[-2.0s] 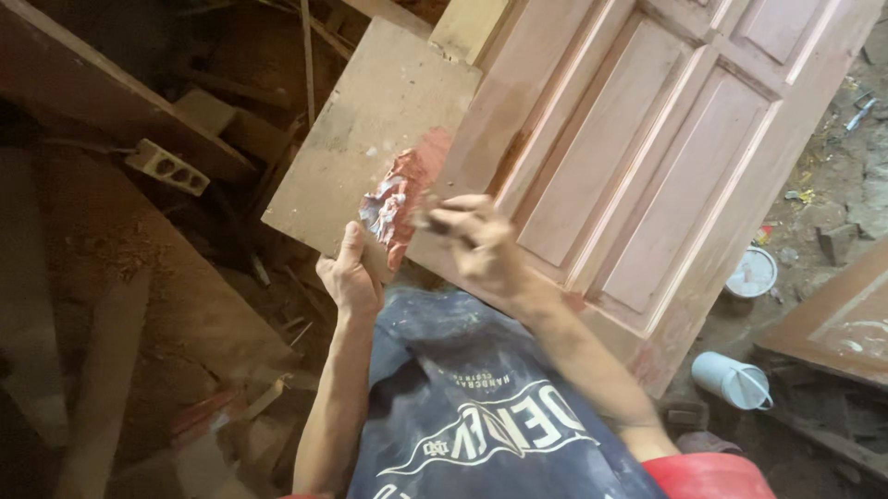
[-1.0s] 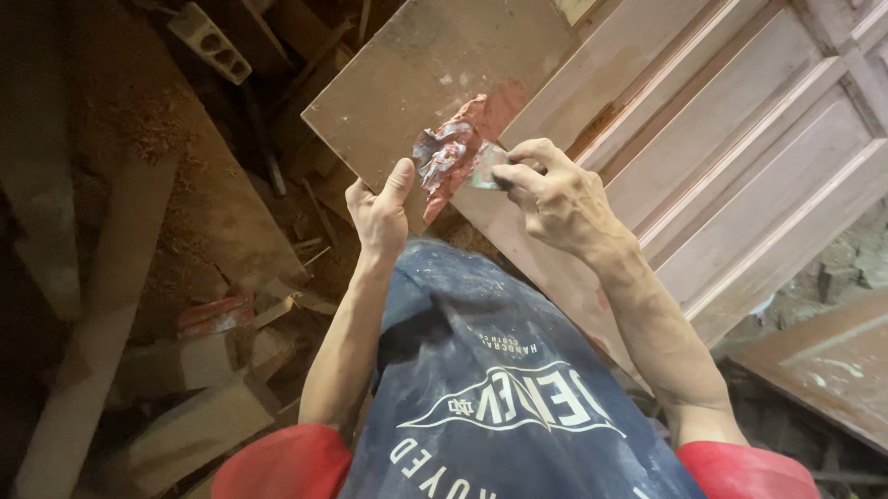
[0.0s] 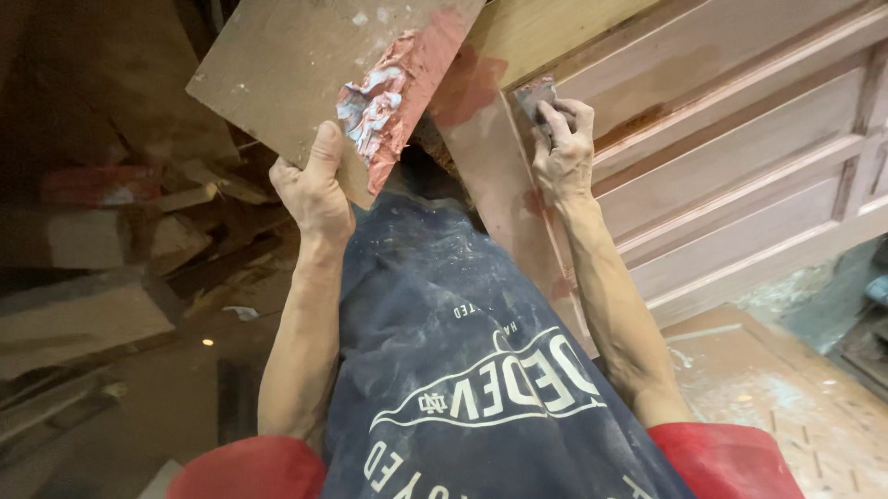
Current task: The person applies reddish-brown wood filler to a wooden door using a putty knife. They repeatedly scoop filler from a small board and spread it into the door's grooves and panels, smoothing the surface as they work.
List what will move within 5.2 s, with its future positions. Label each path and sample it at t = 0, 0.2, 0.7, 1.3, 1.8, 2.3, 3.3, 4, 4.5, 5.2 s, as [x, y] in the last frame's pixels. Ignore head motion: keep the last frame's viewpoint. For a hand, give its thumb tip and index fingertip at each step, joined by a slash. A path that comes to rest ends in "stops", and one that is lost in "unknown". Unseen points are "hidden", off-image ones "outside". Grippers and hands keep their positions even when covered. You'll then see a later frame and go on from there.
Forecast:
small wooden board with filler: [340, 62] [338, 67] [345, 65] [348, 72] [358, 67] [359, 67] [375, 69] [381, 75] [392, 77] [395, 64]
left hand: [326, 128]/[323, 116] [327, 131]/[326, 118] [332, 130]/[334, 123] [338, 129]/[342, 122] [341, 126]/[344, 121] [343, 130]/[344, 125] [349, 132]/[346, 122] [357, 133]/[357, 125] [363, 136]/[366, 131] [362, 133]/[360, 123]
right hand: [541, 130]/[542, 105] [533, 129]/[532, 105] [532, 129]/[522, 114] [529, 125]/[525, 101] [527, 128]/[518, 112] [528, 131]/[518, 111] [529, 131]/[524, 110] [525, 130]/[518, 108] [531, 115]/[525, 98] [550, 120]/[551, 91]

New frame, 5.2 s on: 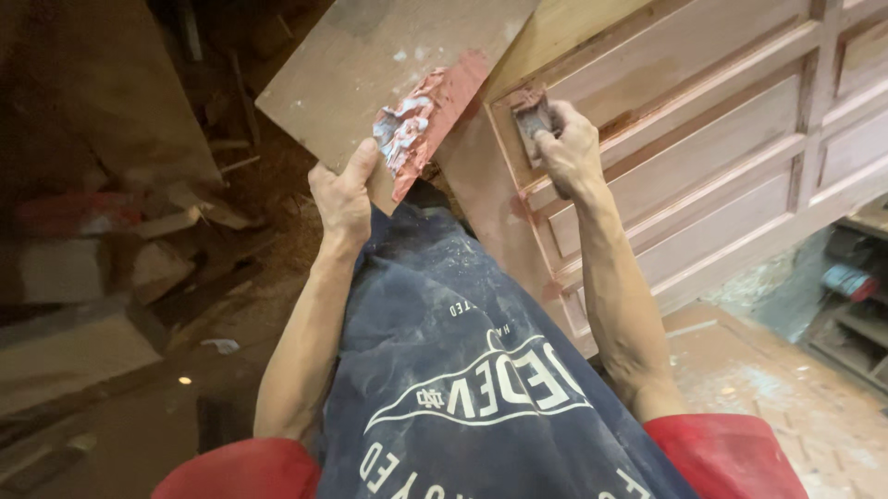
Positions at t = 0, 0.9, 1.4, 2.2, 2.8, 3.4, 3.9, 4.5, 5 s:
small wooden board with filler: [400, 80] [454, 56] outside [482, 14] [437, 32] [410, 64] [424, 79] [431, 76] [432, 74]
putty knife: [533, 122] [505, 142] [513, 158] [501, 172] [523, 121] [541, 128] [534, 111] [506, 138] [482, 127]
left hand: [368, 143]/[365, 135] [396, 132]/[395, 117] [397, 93]/[391, 74] [402, 105]/[394, 89] [372, 129]/[367, 120] [381, 133]/[372, 115] [400, 132]/[392, 123] [401, 138]/[396, 134] [407, 140]/[403, 134]
right hand: [542, 135]/[542, 109] [490, 160]/[510, 118] [505, 182]/[520, 157] [514, 190]/[521, 172] [503, 142]/[517, 128] [544, 155]/[550, 133] [542, 140]/[540, 115] [521, 170]/[517, 140] [500, 150]/[486, 130]

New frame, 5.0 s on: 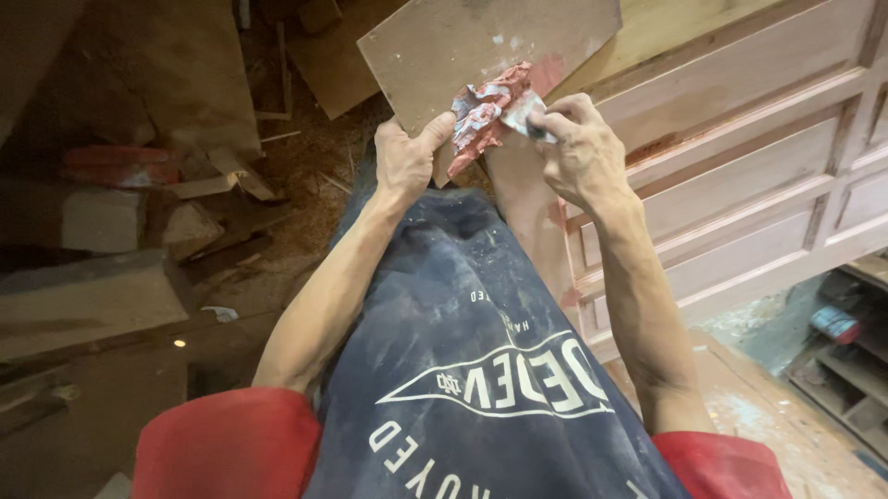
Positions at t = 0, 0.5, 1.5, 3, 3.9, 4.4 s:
small wooden board with filler: [486, 55] [483, 66] [452, 73] [442, 73] stops
putty knife: [527, 116] [509, 151] [563, 118] stops
left hand: [450, 120]/[445, 113] [449, 119]/[443, 118] [424, 116]/[420, 109] [410, 118]/[408, 111] stops
right hand: [542, 143]/[531, 120] [535, 182]/[517, 155] [571, 148]/[564, 122] [562, 145]/[556, 128] [566, 147]/[559, 129] [556, 146]/[560, 117]

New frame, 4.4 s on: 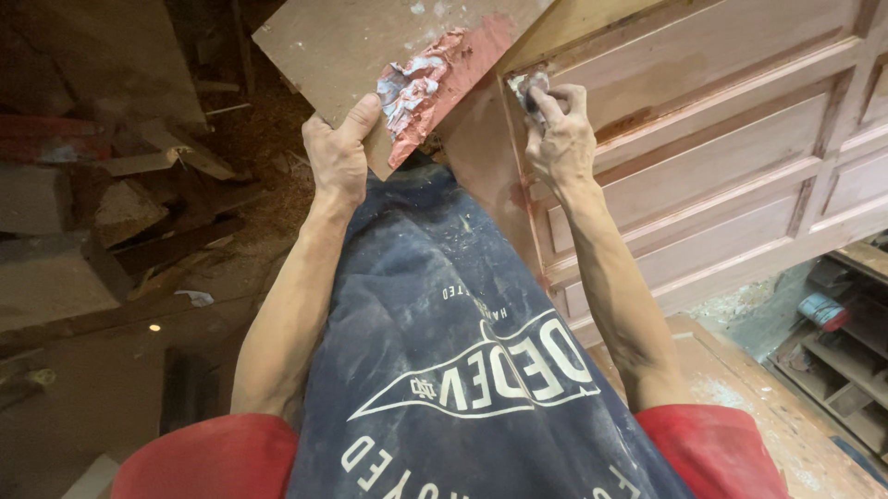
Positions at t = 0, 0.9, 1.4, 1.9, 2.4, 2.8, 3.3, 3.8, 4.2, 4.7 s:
small wooden board with filler: [400, 49] [403, 48] [397, 46] [427, 19] outside outside outside outside outside [451, 5]
putty knife: [530, 89] [530, 91] [534, 98] [519, 104] [489, 123] [521, 110] [522, 144] [469, 99] [505, 149] [496, 143]
left hand: [369, 100]/[366, 89] [369, 100]/[365, 89] [367, 102]/[360, 88] [364, 98]/[356, 72] [361, 83]/[358, 66] [363, 79]/[365, 70] [365, 81]/[359, 67] [388, 75]/[385, 67] [397, 80]/[388, 67] [399, 83]/[392, 73]
right hand: [531, 122]/[533, 90] [531, 120]/[531, 91] [540, 126]/[532, 107] [539, 120]/[578, 68] [510, 134]/[537, 87] [537, 135]/[560, 84] [532, 165]/[525, 127] [475, 134]/[485, 100] [507, 166]/[511, 144] [511, 151]/[510, 132]

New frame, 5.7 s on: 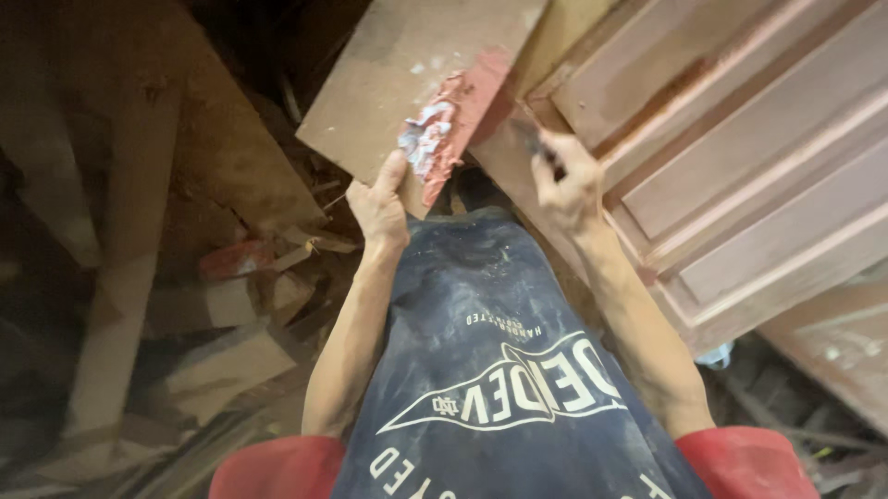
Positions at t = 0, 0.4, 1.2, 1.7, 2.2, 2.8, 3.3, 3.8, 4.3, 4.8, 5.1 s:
small wooden board with filler: [420, 83] [422, 84] [416, 98] [407, 106] [406, 109] [406, 111] stops
putty knife: [536, 144] [476, 180] [547, 121] [540, 114] [539, 111] [536, 112] [530, 108] [532, 109] [532, 112] [535, 119] [529, 111]
left hand: [396, 156]/[389, 146] [403, 152]/[398, 144] [395, 160]/[395, 156] [392, 162]/[396, 165] [392, 163]/[395, 164] stops
right hand: [541, 155]/[543, 134] [486, 185]/[485, 173] [556, 141]/[555, 115] [558, 139]/[545, 118] [558, 144]/[540, 118] [549, 139]/[534, 113] [545, 145]/[529, 111] [552, 140]/[535, 109] [547, 139]/[531, 112] [553, 151]/[536, 122] [550, 144]/[531, 113]

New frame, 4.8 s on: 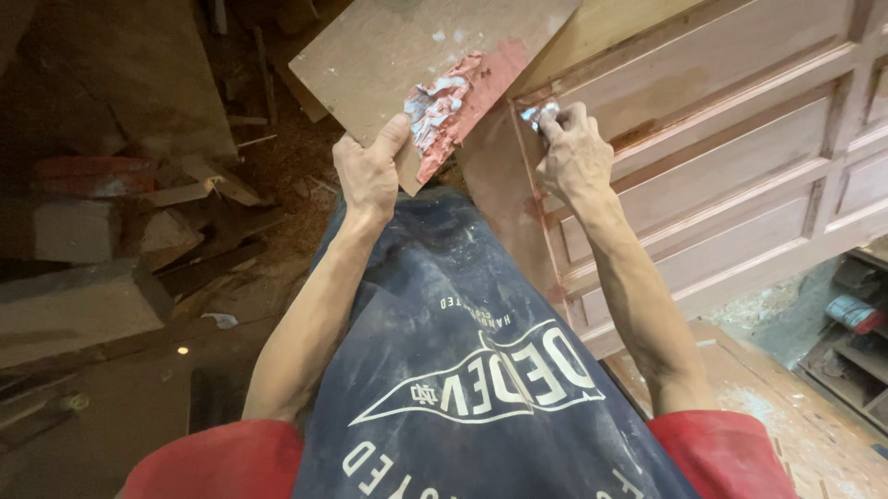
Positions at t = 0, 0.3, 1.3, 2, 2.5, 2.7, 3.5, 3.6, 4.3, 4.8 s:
small wooden board with filler: [430, 64] [427, 66] [455, 47] [457, 21] [478, 15] outside outside outside [474, 8] [460, 15]
putty knife: [541, 116] [536, 107] [526, 129] [498, 133] [566, 123] [592, 129] [581, 142] [566, 144] [628, 89] [598, 72]
left hand: [400, 118]/[397, 120] [398, 118]/[394, 116] [399, 123]/[389, 102] [387, 109]/[382, 94] [404, 91]/[404, 89] [454, 80]/[454, 65] [493, 62]/[487, 60] [494, 67]/[489, 62] [410, 104]/[410, 91] [390, 100]/[394, 96]
right hand: [550, 153]/[541, 119] [546, 145]/[539, 110] [540, 145]/[571, 89] [508, 159]/[520, 109] [568, 149]/[574, 106] [582, 143]/[614, 109] [584, 159]/[598, 146] [575, 162]/[584, 147] [609, 107]/[611, 103] [576, 107]/[595, 81]

